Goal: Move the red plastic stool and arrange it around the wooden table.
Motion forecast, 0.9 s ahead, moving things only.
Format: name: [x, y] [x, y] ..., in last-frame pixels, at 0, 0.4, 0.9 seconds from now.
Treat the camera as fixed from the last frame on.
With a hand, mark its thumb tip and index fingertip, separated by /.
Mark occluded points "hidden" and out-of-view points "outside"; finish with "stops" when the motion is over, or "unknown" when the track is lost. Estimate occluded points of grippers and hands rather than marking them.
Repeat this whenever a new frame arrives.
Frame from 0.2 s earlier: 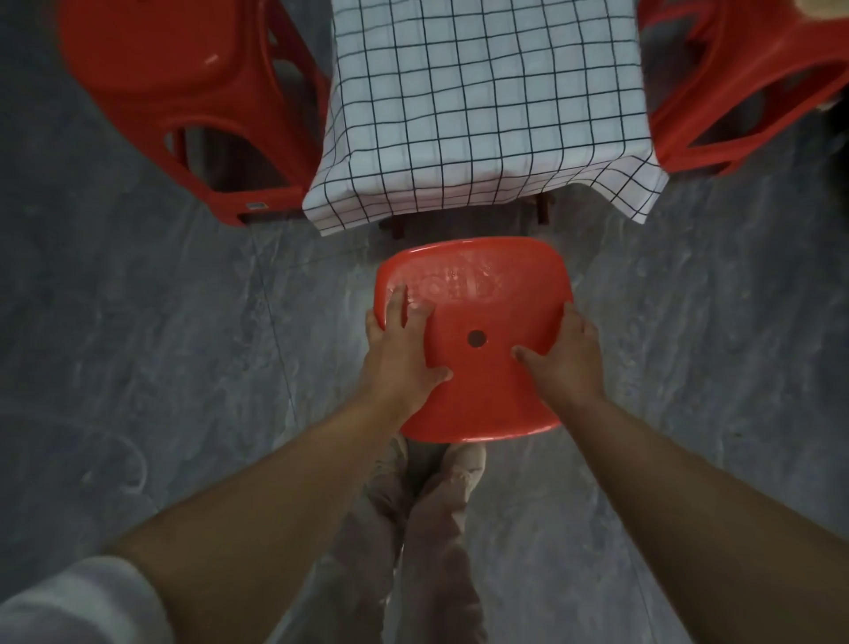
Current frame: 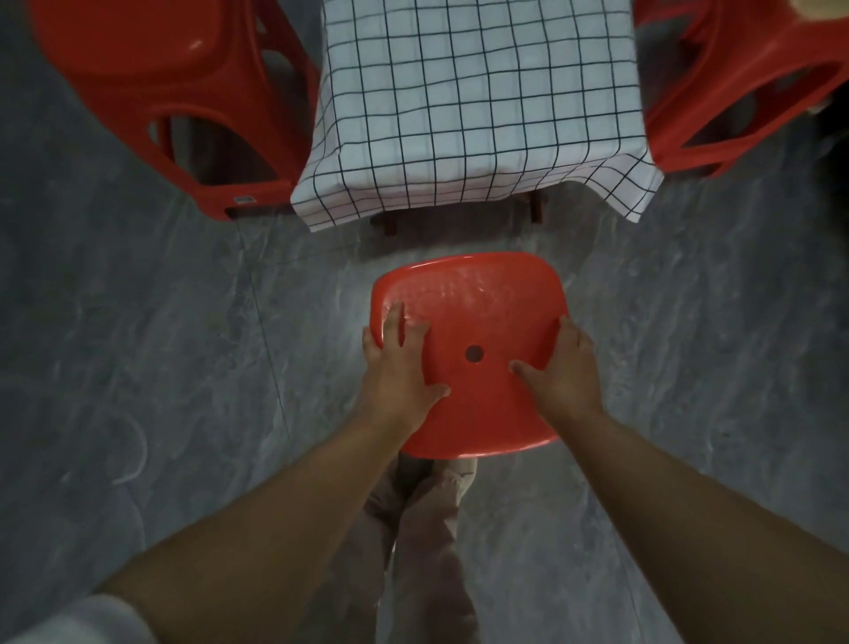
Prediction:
red plastic stool: [474, 353] [491, 369] [496, 372]
left hand: [448, 386]/[424, 319] [465, 404]/[442, 333] [467, 402]/[444, 333]
right hand: [512, 362]/[567, 314] [531, 378]/[584, 330] [531, 383]/[584, 336]

